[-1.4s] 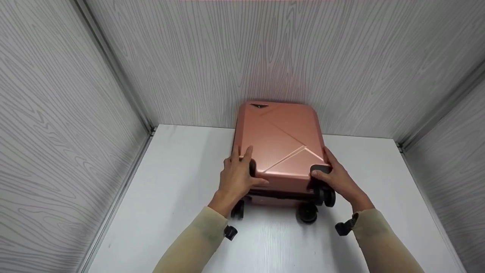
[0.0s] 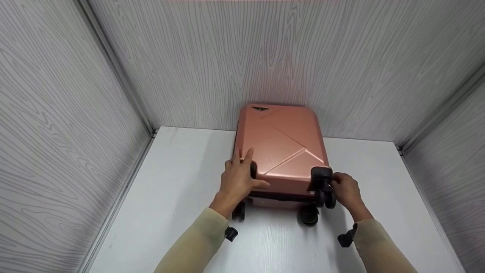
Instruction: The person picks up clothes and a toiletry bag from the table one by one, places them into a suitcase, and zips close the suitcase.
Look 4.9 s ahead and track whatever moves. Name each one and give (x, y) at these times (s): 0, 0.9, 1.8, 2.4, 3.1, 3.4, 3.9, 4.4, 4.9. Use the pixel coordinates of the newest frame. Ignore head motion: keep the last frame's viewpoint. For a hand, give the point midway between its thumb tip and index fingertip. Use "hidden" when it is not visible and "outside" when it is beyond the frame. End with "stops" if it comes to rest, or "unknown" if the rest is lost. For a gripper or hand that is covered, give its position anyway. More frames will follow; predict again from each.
right hand: (326, 177) (329, 181) (330, 186) (330, 191) (327, 187) (328, 192) (323, 190) (324, 196) (323, 194)

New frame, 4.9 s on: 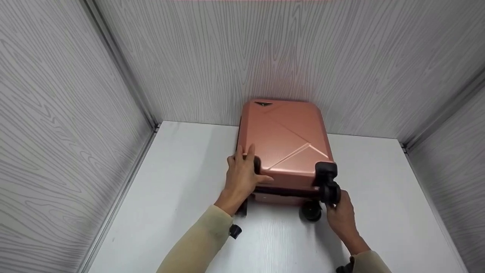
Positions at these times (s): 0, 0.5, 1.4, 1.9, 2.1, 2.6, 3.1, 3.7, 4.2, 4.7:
right hand: (326, 191) (325, 198) (313, 200) (308, 198) (304, 200) (298, 200) (295, 200) (288, 199) (279, 198) (275, 198)

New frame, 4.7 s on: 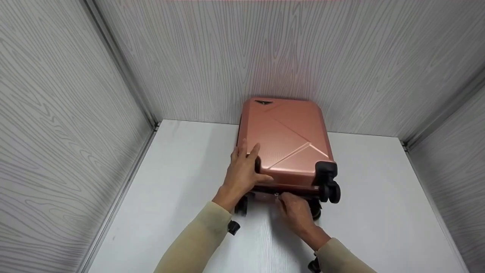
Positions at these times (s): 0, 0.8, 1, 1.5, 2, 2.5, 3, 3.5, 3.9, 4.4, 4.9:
left hand: (263, 157) (263, 157) (263, 157) (263, 158) (260, 160) (262, 164) (282, 189) (270, 192) (269, 193) stops
right hand: (275, 197) (272, 197) (274, 197) (301, 162) (295, 162) stops

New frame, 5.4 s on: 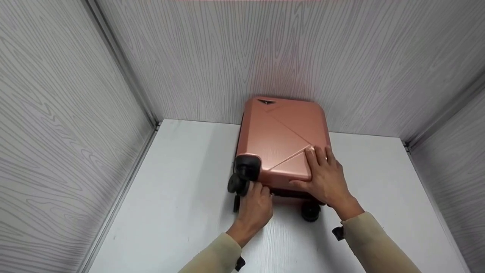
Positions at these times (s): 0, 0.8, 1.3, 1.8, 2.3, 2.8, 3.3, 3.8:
left hand: (265, 190) (264, 193) (259, 193) (257, 193) (257, 193) (257, 193) (251, 193) (249, 193)

